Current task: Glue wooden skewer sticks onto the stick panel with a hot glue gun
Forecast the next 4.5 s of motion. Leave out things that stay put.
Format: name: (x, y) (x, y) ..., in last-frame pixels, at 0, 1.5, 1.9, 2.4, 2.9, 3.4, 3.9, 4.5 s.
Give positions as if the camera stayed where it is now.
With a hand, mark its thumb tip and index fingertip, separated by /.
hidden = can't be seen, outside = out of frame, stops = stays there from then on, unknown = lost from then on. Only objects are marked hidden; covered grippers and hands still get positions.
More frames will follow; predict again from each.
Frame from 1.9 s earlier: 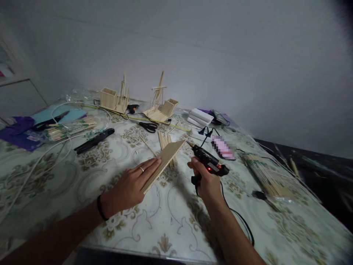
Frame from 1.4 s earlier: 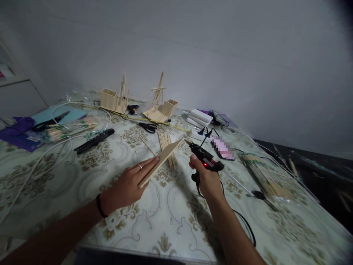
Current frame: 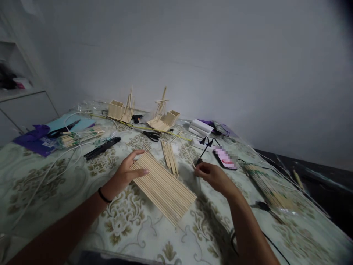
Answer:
wooden skewer stick: (194, 166) (168, 170) stops
left hand: (150, 171)/(146, 153) (148, 165)/(147, 152) (148, 166)/(146, 153) (148, 165)/(146, 152) (148, 164)/(145, 152) stops
right hand: (191, 170)/(195, 174) (188, 186)/(186, 186) stops

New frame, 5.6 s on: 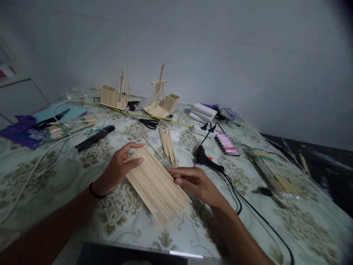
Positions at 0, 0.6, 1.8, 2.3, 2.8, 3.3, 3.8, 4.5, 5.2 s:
wooden stick panel: (157, 185) (157, 186) (160, 204) (161, 204) (161, 204) (161, 203) (160, 203) (147, 172) (147, 165)
left hand: (145, 159)/(144, 148) (145, 159)/(144, 148) (153, 172)/(154, 160) (152, 172)/(153, 160) (152, 172)/(153, 160) (151, 170)/(152, 159) (151, 170)/(151, 158) (137, 150)/(133, 140) (134, 146)/(129, 136)
right hand: (173, 179)/(164, 171) (174, 178)/(163, 172) (165, 180)/(160, 170) (169, 186)/(161, 169) (167, 184)/(159, 169) (172, 189)/(160, 169) (170, 190)/(158, 168) (176, 169)/(166, 173) (182, 174)/(182, 184)

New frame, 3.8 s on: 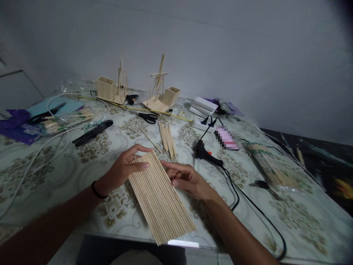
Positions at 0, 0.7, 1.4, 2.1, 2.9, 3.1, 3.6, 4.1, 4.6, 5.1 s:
wooden stick panel: (160, 197) (147, 167) (146, 159) (147, 159) (148, 158) (148, 156) (147, 154) (148, 157) (148, 153) (150, 149)
left hand: (151, 164)/(151, 153) (136, 144)/(132, 134) (133, 141)/(128, 131) (132, 140)/(126, 130) (133, 140)/(126, 131) (134, 141)/(126, 131) (133, 139)/(126, 131) (134, 140)/(127, 131) (133, 138)/(126, 131) (127, 136)/(121, 128)
right hand: (171, 184)/(158, 163) (176, 163)/(166, 167) (183, 169)/(182, 177) (181, 165)/(182, 172) (182, 160)/(183, 168) (180, 158)/(180, 166) (179, 155)/(177, 163) (191, 150)/(194, 165) (184, 152)/(179, 151) (172, 175)/(184, 137)

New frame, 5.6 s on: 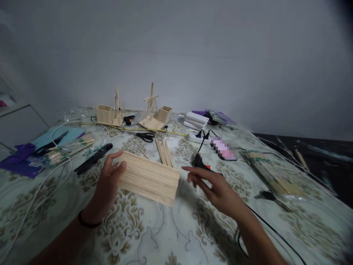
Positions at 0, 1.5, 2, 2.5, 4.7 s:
wooden stick panel: (148, 179) hidden (136, 180) stops
right hand: (193, 176)/(180, 168) (232, 152)/(228, 149) unknown

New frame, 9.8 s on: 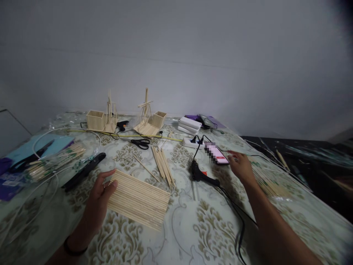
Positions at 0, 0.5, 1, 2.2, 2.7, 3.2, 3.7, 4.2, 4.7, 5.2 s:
wooden stick panel: (137, 199) (141, 199) (142, 201) (148, 198) (145, 203) (145, 206) (145, 206) (143, 202) (142, 200) (144, 206)
left hand: (119, 180)/(116, 173) (120, 180)/(117, 173) (120, 181)/(117, 176) (126, 183)/(123, 174) (119, 183)/(117, 195) (118, 183)/(118, 195) (119, 184)/(118, 194) (117, 183)/(115, 192) (117, 181)/(113, 194) (119, 183)/(118, 196)
right hand: (227, 156)/(224, 153) (191, 172)/(186, 175) (172, 189)/(176, 206) (179, 182)/(181, 198) (177, 185)/(179, 201) (175, 187)/(179, 203) (175, 187)/(179, 203) (174, 193)/(164, 183) (171, 196)/(168, 179) (173, 191)/(175, 193)

